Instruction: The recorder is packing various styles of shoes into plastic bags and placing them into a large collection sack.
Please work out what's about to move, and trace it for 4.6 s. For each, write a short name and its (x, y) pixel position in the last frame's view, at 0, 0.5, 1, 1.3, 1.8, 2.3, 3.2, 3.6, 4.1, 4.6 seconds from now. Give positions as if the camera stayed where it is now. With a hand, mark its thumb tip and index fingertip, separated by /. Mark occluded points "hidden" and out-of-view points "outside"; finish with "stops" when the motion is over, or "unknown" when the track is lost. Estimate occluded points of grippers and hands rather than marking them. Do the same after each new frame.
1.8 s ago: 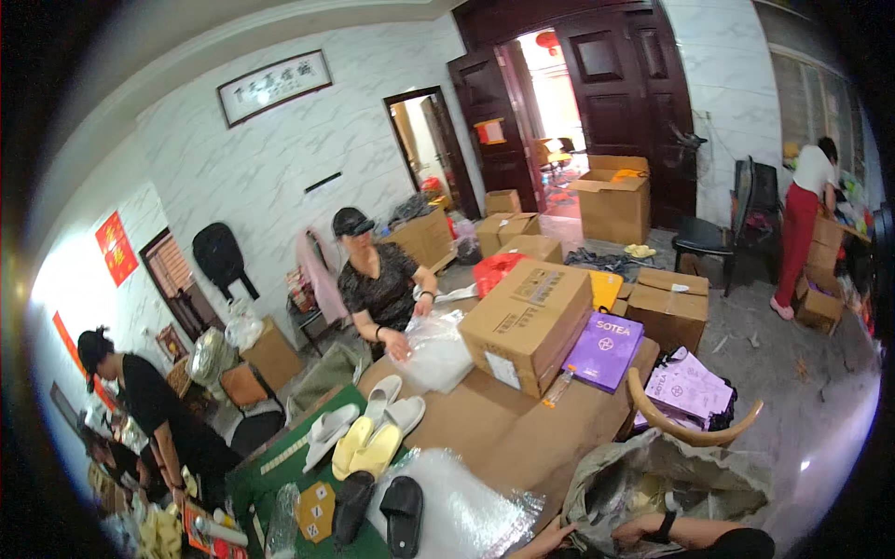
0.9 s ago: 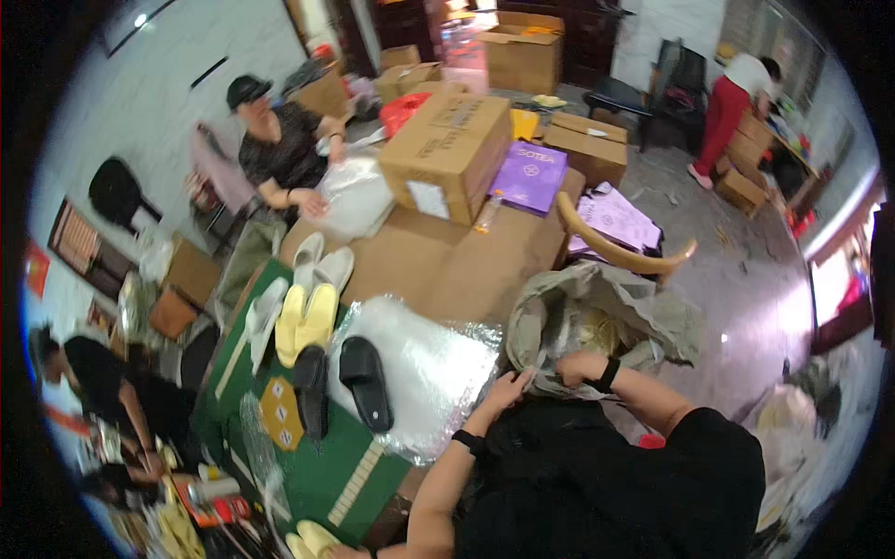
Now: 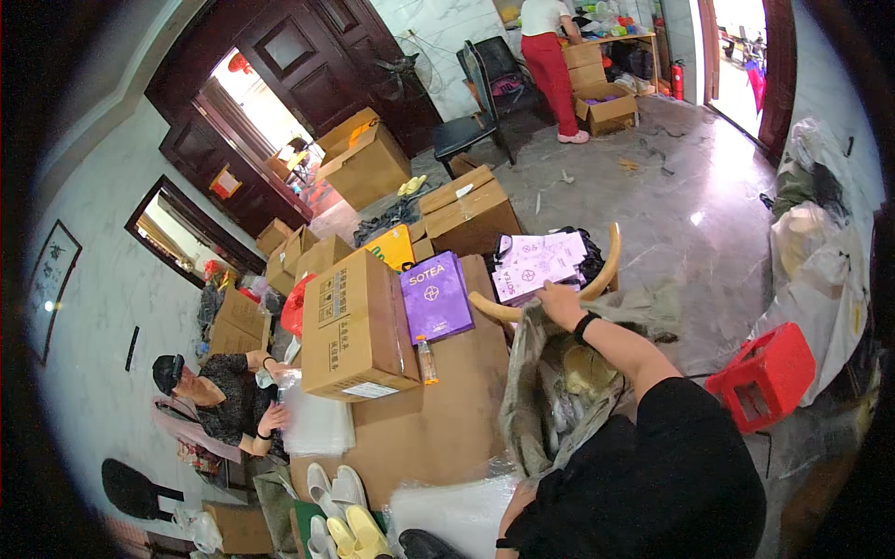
large gray-green woven sack: (573, 384) (579, 357) (578, 363) (580, 363) (574, 358) stops
pair of black slides: (424, 546) (424, 546) (424, 546) (424, 546) (424, 546) (424, 546) (435, 554) (442, 530) (468, 500) (463, 498)
left hand: (540, 476)/(539, 472) (546, 460)/(545, 461) (543, 456)/(537, 453) (537, 465)/(525, 456) (510, 532)/(485, 531) (517, 545)/(504, 543) (430, 557)/outside (425, 537)/(419, 539) (489, 529)/(481, 530) (532, 532)/(513, 526)
right hand: (546, 299)/(544, 295) (526, 314)/(513, 280) (573, 458)/(585, 437) (584, 434)/(586, 431) (536, 460)/(528, 444) (524, 522)/(508, 525) (519, 526)/(516, 522) (527, 528)/(521, 525) (489, 522)/(492, 514) (479, 529)/(457, 520)

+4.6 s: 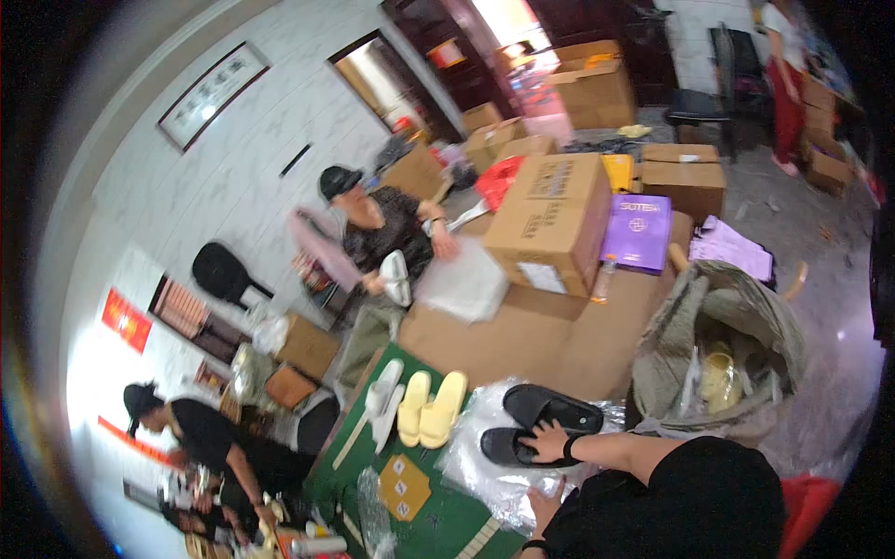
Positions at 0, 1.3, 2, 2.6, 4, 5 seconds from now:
pair of black slides: (538, 426) (575, 474) (561, 481) (566, 433) (541, 432) (533, 418)
clear plastic bag: (510, 454) (510, 454) (510, 454) (510, 454) (499, 432) (493, 384)
left hand: (567, 495)/(558, 479) (535, 487)/(527, 476) (528, 488)/(522, 485) (488, 468)/(481, 457) (474, 444)/(473, 436) (465, 457)/(450, 454)
right hand: (533, 462)/(520, 443) (574, 468)/(573, 475) (569, 471)/(575, 471) (548, 442)/(547, 443) (537, 457)/(533, 448) (519, 443)/(514, 426)

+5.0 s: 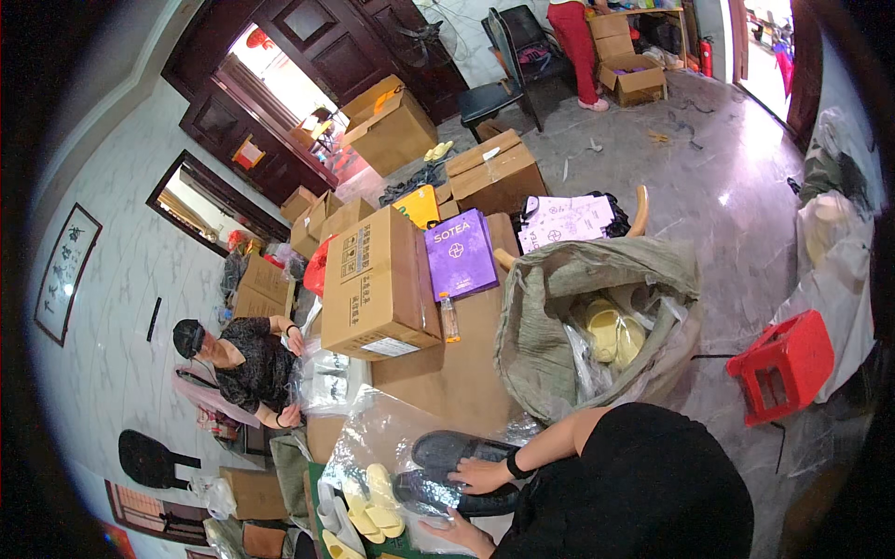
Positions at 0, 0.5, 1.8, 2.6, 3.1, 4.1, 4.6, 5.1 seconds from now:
pair of black slides: (454, 472) (462, 463) (449, 480) (430, 496) (439, 479) (367, 435) (426, 403) (426, 403)
clear plastic bag: (406, 461) (449, 469) (458, 488) (440, 497) (436, 479) (371, 431) (439, 401) (439, 401)
left hand: (431, 528)/(418, 534) (498, 512)/(499, 512) (524, 507)/(524, 507) (489, 506)/(488, 501) (494, 507)/(491, 503) (504, 513)/(498, 511) (514, 508)/(506, 507) (513, 516)/(507, 514)
right hand: (458, 499)/(444, 487) (455, 484)/(444, 473) (508, 483)/(508, 481) (468, 507)/(481, 500) (443, 501)/(466, 512) (401, 457)/(399, 451) (463, 486)/(466, 489) (542, 483)/(526, 483)

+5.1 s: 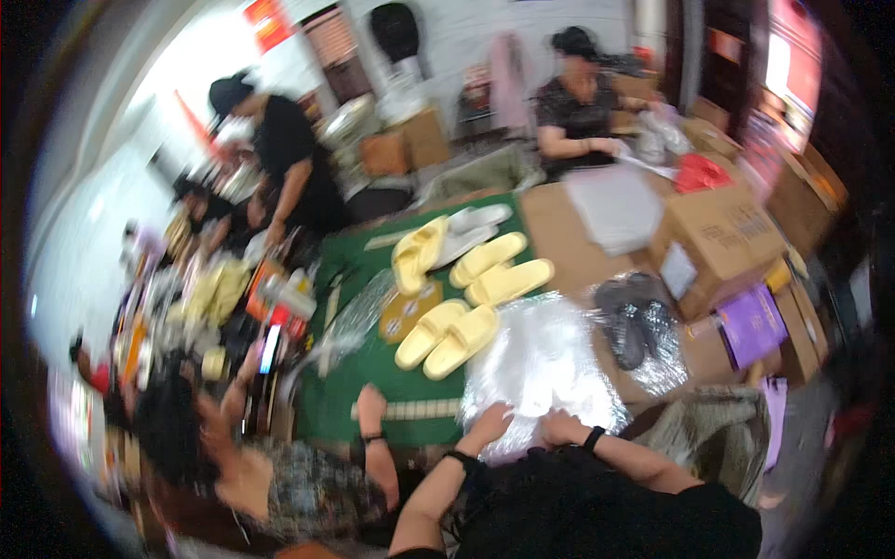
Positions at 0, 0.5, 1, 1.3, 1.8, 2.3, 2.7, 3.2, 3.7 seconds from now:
pair of yellow slides: (446, 337) (446, 337) (454, 335) (452, 331) (499, 318) (555, 372) (547, 375) (550, 370) (560, 377)
left hand: (511, 415)/(510, 408) (461, 394)/(454, 384) (447, 346)/(450, 334) (443, 336)/(445, 327) (476, 346)/(471, 332) (529, 401)/(530, 380) (516, 430)/(528, 408) (506, 437)/(518, 421) (520, 433)/(521, 409)
right hand: (545, 439)/(542, 422) (547, 436)/(551, 417) (539, 441)/(544, 420) (537, 468)/(550, 446) (545, 446)/(557, 424) (559, 420)/(566, 401) (535, 393)/(532, 383) (535, 378)/(536, 374) (558, 382)/(560, 366)

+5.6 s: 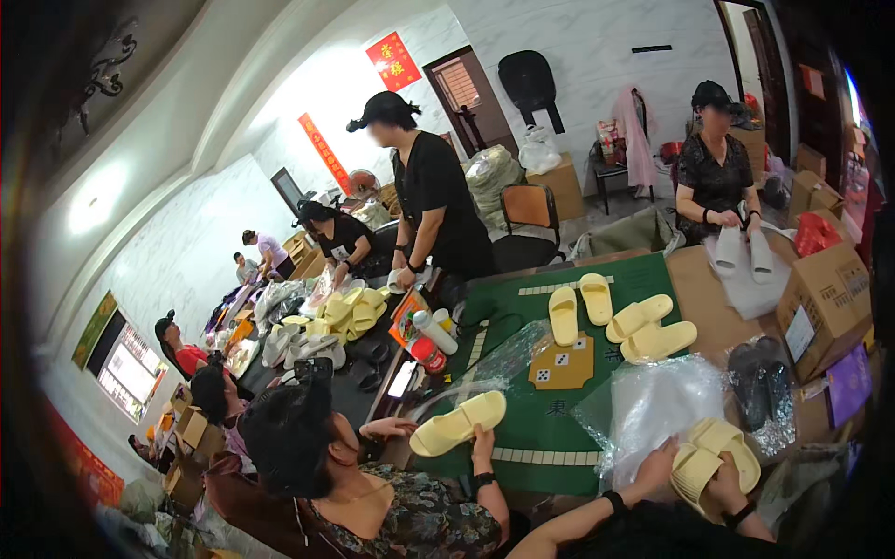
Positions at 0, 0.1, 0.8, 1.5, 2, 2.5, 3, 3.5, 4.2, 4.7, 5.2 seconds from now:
pair of yellow slides: (713, 465) (718, 465) (711, 439) (683, 427) (695, 416) (675, 419) (693, 403) (724, 443) (766, 350) stops
clear plastic bag: (646, 416) (654, 416) (673, 426) (676, 425) (688, 419) (673, 423) (704, 408) (742, 427) (767, 365) stops
left hand: (677, 455)/(679, 433) (679, 458)/(684, 437) (691, 464)/(710, 445) (672, 482)/(694, 464) (676, 477)/(698, 467) (673, 472)/(685, 462) (690, 458)/(688, 429) (649, 485)/(662, 467) (650, 485)/(664, 467) (655, 477)/(663, 463) (648, 423)/(649, 419)
right hand: (702, 476)/(707, 461) (698, 480)/(704, 463) (712, 445)/(711, 433) (688, 433)/(680, 436) (689, 425)/(695, 423) (650, 493)/(652, 480) (717, 422)/(711, 424) (770, 366)/(765, 377) (696, 476)/(701, 477) (670, 495)/(673, 472) (664, 499)/(670, 474)

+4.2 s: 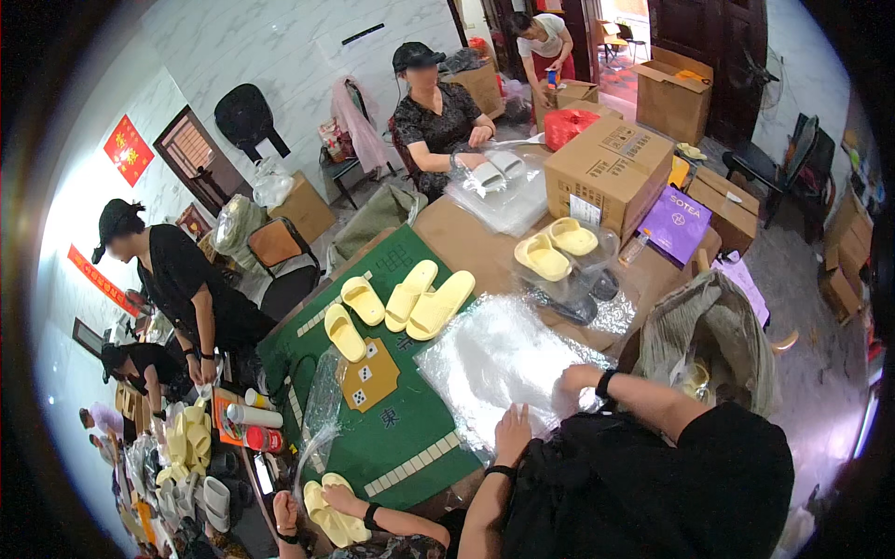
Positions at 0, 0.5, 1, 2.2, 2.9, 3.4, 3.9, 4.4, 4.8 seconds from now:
pair of yellow slides: (428, 300) (428, 300) (428, 300) (417, 316) (393, 297) (494, 363) (491, 367) (496, 366) (500, 360)
left hand: (527, 423)/(524, 403) (524, 416)/(521, 401) (478, 381)/(477, 377) (435, 336)/(434, 336) (411, 330)/(407, 316) (506, 399)/(506, 395) (510, 398)/(509, 389) (524, 420)/(520, 409) (525, 423)/(522, 407)
right hand: (562, 389)/(569, 384) (553, 418)/(538, 400) (552, 423)/(537, 402) (557, 419)/(547, 404) (556, 420)/(533, 399) (551, 415)/(531, 395) (557, 411)/(537, 388) (533, 365)/(534, 347) (508, 363)/(510, 335)

